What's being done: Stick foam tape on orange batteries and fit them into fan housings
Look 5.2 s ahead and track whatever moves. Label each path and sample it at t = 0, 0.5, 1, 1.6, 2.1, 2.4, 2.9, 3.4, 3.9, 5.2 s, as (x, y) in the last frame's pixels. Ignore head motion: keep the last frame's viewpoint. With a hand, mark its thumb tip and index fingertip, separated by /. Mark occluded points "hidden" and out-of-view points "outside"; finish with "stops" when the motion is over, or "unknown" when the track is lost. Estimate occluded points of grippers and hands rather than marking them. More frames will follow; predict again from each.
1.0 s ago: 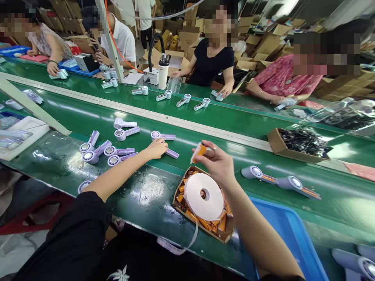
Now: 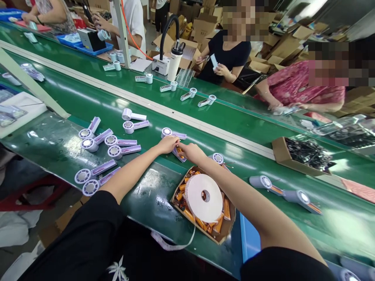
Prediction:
white foam tape roll: (204, 197) (204, 197) (205, 185) (189, 174) (184, 180) (184, 179) (187, 181) (182, 192) (196, 194) (196, 194)
orange battery: (180, 152) (182, 151) (265, 187) stops
orange battery: hidden hidden hidden hidden hidden (256, 209) (246, 212) (235, 212) (278, 206) (219, 148)
lilac fan housing: (175, 150) (178, 149) (258, 181) stops
lilac fan housing: (173, 134) (173, 134) (173, 134) (173, 134) (173, 134) (173, 134) (173, 134) (173, 134) (204, 144) (216, 145)
left hand: (177, 142)/(178, 144) (179, 139)/(181, 140) (189, 204)/(205, 194) (175, 189)/(187, 176) (170, 191)/(184, 182) (170, 190)/(184, 182) (172, 188)/(188, 184) (183, 212)/(189, 200) (199, 144)/(198, 144) (210, 148)/(211, 144)
right hand: (178, 154)/(177, 146) (179, 156)/(179, 152) (247, 205)/(238, 202) (209, 200)/(204, 191) (208, 199)/(203, 191) (243, 201)/(231, 191) (231, 207)/(230, 194) (233, 209)/(227, 198) (260, 202)/(278, 196) (220, 153)/(216, 149)

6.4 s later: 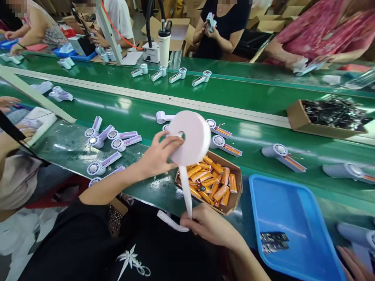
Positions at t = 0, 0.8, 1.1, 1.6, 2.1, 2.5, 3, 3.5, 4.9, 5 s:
white foam tape roll: (189, 138) (186, 158) (192, 160) (193, 163) (195, 164) (195, 164) (195, 164) (194, 162) (187, 162) (190, 163)
orange battery: hidden (293, 188) (274, 191) (370, 198) (282, 164) (204, 131) (200, 138) (251, 133) stops
lilac fan housing: (160, 121) (160, 121) (160, 121) (160, 121) (192, 133) (194, 134) (195, 135) (243, 128) stops
left hand: (175, 163)/(182, 146) (176, 169)/(188, 163) (181, 168)/(195, 166) (188, 185)/(199, 169) (186, 140)/(188, 139) (194, 134)/(193, 136) (197, 132)/(196, 133) (181, 182)/(197, 167) (178, 171)/(192, 167) (182, 172)/(194, 166)
right hand: (188, 218)/(191, 226) (262, 180)/(259, 171) (229, 181)/(224, 167) (323, 194)/(328, 191) (267, 170)/(279, 165) (201, 134)/(200, 129) (196, 143)/(194, 142) (238, 169)/(232, 165) (205, 184)/(214, 169) (208, 184)/(215, 167)

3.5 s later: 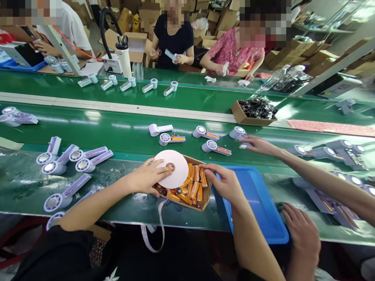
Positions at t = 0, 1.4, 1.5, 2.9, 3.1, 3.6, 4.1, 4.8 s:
white foam tape roll: (170, 169) (163, 171) (165, 171) (179, 178) stops
orange battery: hidden (195, 186) (199, 182) (183, 129) (177, 133) (176, 138) (177, 139) (182, 136)
lilac fan housing: (160, 130) (160, 130) (160, 130) (166, 138) (167, 139) (170, 139) (172, 139) (178, 134)
left hand: (160, 192)/(173, 174) (155, 183)/(167, 176) (158, 183)/(168, 175) (162, 142)/(165, 142) (165, 140)/(166, 142) (169, 140)/(169, 141) (174, 134)/(172, 135) (177, 129)/(176, 132)
right hand: (205, 169)/(200, 166) (180, 190)/(186, 174) (182, 190)/(186, 171) (179, 135)/(180, 124) (175, 137)/(174, 130) (174, 142)/(173, 136) (175, 142)/(172, 138) (179, 139)/(179, 137)

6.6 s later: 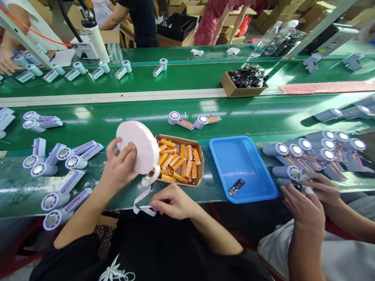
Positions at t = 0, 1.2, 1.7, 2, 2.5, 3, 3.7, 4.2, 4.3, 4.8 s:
white foam tape roll: (138, 147) (132, 157) (139, 156) (143, 154) (164, 160) (167, 160) stops
orange battery: hidden hidden (168, 145) (170, 159) (218, 143) (203, 170) (167, 121) (153, 126) (153, 127) (154, 122)
lilac fan housing: (83, 158) (83, 158) (83, 158) (83, 158) (83, 158) (82, 156) (147, 127) (151, 127) (151, 127) (149, 122)
left hand: (136, 163)/(141, 153) (135, 173)/(133, 159) (134, 172)/(143, 158) (136, 168)/(149, 159) (162, 181)/(166, 163) (90, 163)/(92, 157) (149, 131)/(149, 131) (156, 121)/(154, 123) (157, 121)/(155, 122) (154, 116)/(153, 115)
right hand: (150, 200)/(152, 207) (158, 158)/(149, 157) (177, 153)/(180, 150) (168, 167)/(167, 155) (209, 149)/(218, 145) (217, 172)/(231, 163) (170, 125)/(174, 113) (156, 128)/(154, 124) (157, 130)/(155, 126) (161, 125)/(159, 124)

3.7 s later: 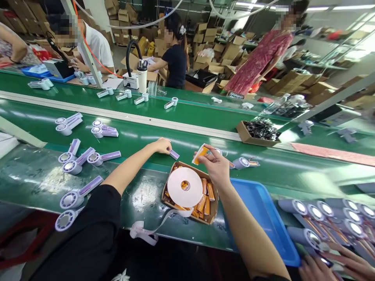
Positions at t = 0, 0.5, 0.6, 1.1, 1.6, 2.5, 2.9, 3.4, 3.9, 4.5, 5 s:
white foam tape roll: (185, 187) (185, 187) (185, 187) (185, 187) (180, 174) (159, 173) (169, 180) (178, 181) (182, 181) stops
orange battery: (200, 154) (177, 151) (176, 152) (180, 149) (225, 158) stops
orange battery: hidden hidden hidden hidden hidden (211, 177) (208, 185) (204, 186) (250, 176) (255, 199) (192, 150)
lilac fan housing: (169, 151) (172, 151) (172, 151) (173, 147) (206, 150) stops
lilac fan housing: (103, 133) (103, 133) (103, 133) (103, 133) (103, 133) (103, 133) (103, 133) (103, 133) (103, 133) (145, 140) (166, 149)
left hand: (167, 154)/(168, 154) (176, 147)/(174, 147) (177, 147)/(174, 147) (177, 142)/(175, 141) (173, 200)/(182, 182) (157, 194)/(159, 178) (163, 194)/(170, 185) (164, 191)/(179, 187) (172, 194)/(182, 179) (142, 142)/(144, 142) (162, 151)/(162, 152)
right hand: (197, 156)/(200, 146) (176, 153)/(175, 149) (176, 155)/(174, 150) (182, 152)/(179, 150) (214, 195)/(207, 192) (206, 178)/(202, 172) (200, 190)/(198, 177) (198, 191)/(194, 182) (255, 178)/(261, 168) (250, 198)/(261, 191) (189, 154)/(191, 144)

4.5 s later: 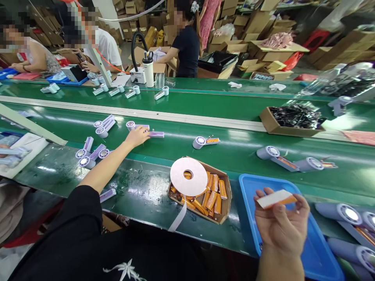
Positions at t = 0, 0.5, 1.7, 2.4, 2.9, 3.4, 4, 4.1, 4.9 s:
white foam tape roll: (189, 176) (189, 176) (188, 175) (171, 165) (178, 163) (149, 158) (163, 165) (165, 166) (173, 187)
orange battery: (277, 200) (199, 144) (185, 145) (190, 146) (192, 148) (195, 152) stops
orange battery: hidden hidden hidden hidden hidden hidden (202, 161) (200, 165) (218, 172)
lilac fan housing: (149, 134) (172, 143) (180, 141) (184, 144) (191, 151) stops
left hand: (150, 137)/(151, 136) (170, 146)/(170, 146) (182, 166)/(189, 154) (166, 188)/(170, 167) (168, 178)/(176, 166) (154, 175)/(149, 158) (157, 180)/(163, 166) (156, 180)/(165, 167) (168, 199)/(178, 189)
right hand: (269, 198)/(287, 191) (196, 147)/(199, 137) (204, 161)/(199, 156) (193, 147)/(194, 146) (193, 147)/(197, 145) (161, 218)/(169, 220) (198, 164)/(198, 155) (199, 171)/(198, 158) (222, 170)/(221, 163)

